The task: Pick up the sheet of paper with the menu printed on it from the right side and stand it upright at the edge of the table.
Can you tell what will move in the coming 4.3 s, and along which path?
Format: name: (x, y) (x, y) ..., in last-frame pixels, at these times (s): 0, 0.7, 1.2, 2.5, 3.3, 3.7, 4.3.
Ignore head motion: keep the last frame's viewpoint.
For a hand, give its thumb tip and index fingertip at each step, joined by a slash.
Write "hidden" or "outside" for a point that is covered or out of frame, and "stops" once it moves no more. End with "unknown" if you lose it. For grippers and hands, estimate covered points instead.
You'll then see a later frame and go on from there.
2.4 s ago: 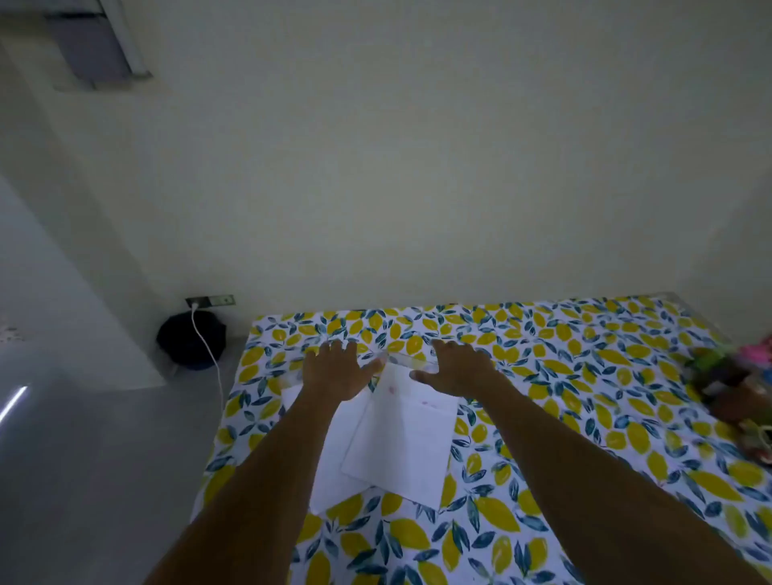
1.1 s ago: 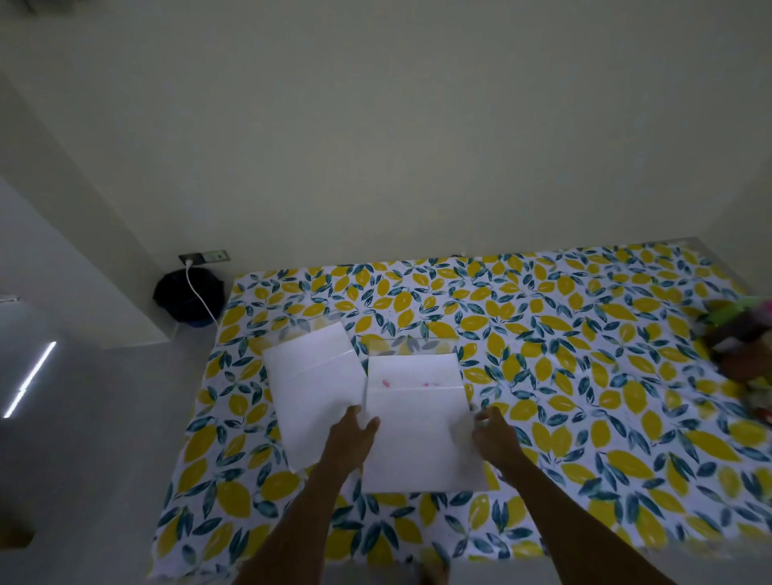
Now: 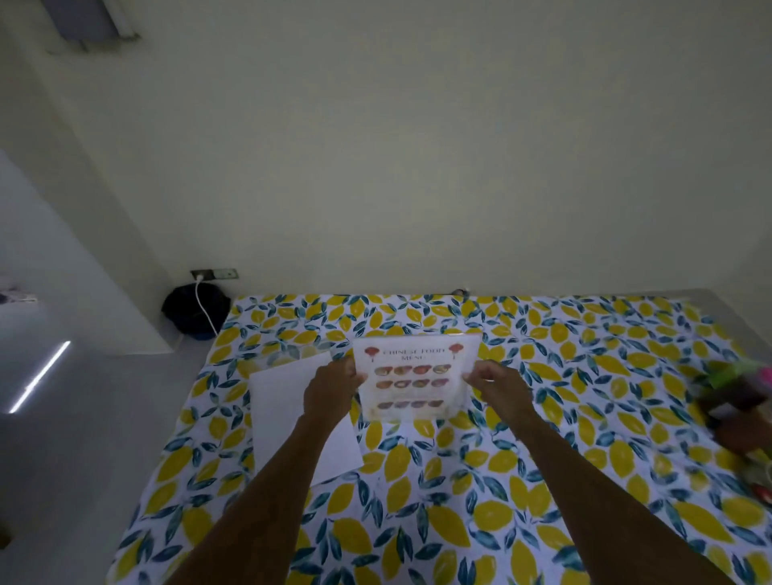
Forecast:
Chinese food menu sheet with red lanterns: (414, 378) (411, 358) stops
Thai food menu sheet with dish photos: (296, 416) (296, 416) (296, 416) (296, 419) (279, 475) (272, 434) (282, 371)
left hand: (365, 372)/(358, 373) (366, 362)/(360, 362) (355, 392)/(335, 376) (266, 431)/(253, 427) (203, 487)/(214, 468) (205, 438)/(210, 442) (228, 370)/(233, 368)
right hand: (465, 375)/(474, 385) (457, 361)/(463, 367) (440, 387)/(455, 388) (312, 423)/(330, 412) (334, 491)/(328, 471) (323, 439)/(326, 438) (331, 360)/(332, 365)

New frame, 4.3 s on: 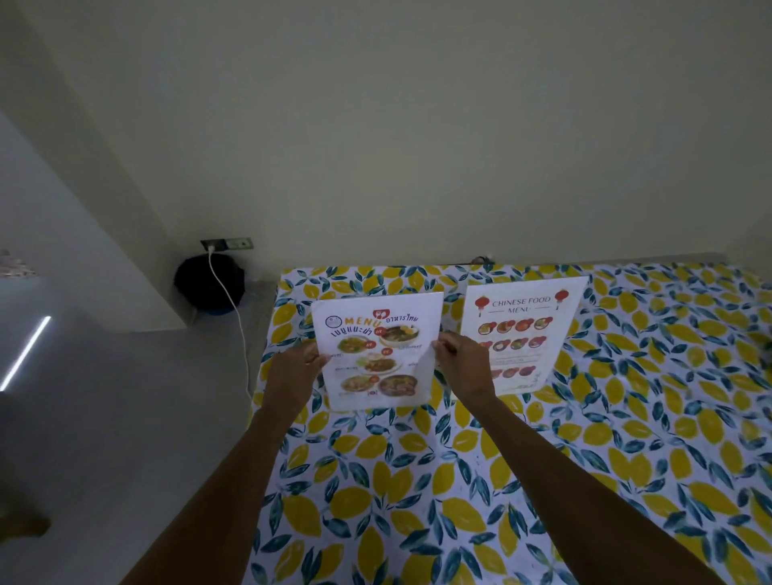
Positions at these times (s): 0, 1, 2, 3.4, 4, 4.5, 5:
Chinese food menu sheet with red lanterns: (519, 337) (519, 337) (519, 337) (635, 348) outside outside (759, 228)
left hand: (327, 354)/(327, 351) (327, 358)/(322, 350) (450, 394)/(432, 373) (585, 351)/(575, 361) (736, 286)/(717, 291) outside/(753, 240) (747, 232)/(728, 241)
right hand: (438, 340)/(436, 344) (440, 344)/(438, 349) (562, 395)/(562, 374) (701, 375)/(717, 379) outside outside outside

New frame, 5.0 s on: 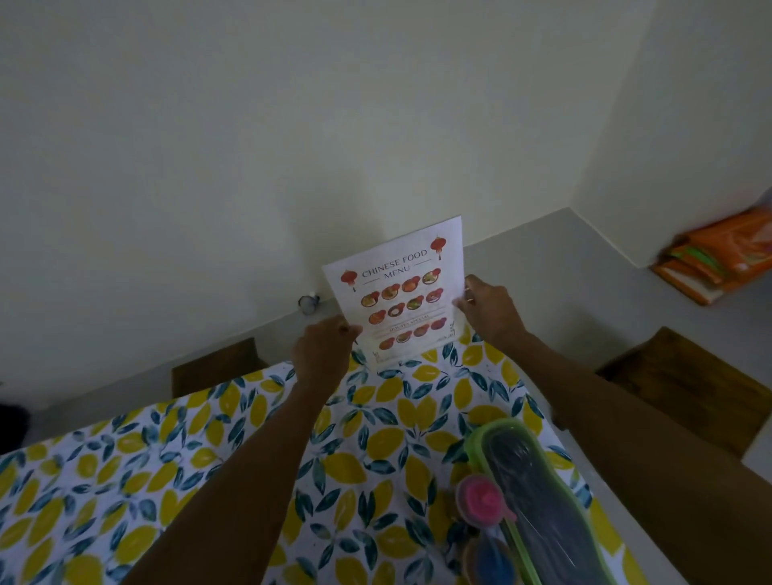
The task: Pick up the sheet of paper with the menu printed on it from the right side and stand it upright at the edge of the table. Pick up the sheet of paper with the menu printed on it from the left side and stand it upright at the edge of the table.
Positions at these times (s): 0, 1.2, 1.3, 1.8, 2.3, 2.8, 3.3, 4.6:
left hand: (359, 324)/(350, 335) (361, 318)/(347, 317) (360, 318)/(346, 316) (317, 382)/(288, 355) outside outside outside outside
right hand: (456, 301)/(463, 296) (454, 297)/(464, 295) (455, 298)/(466, 295) (399, 359)/(416, 325) outside outside outside outside

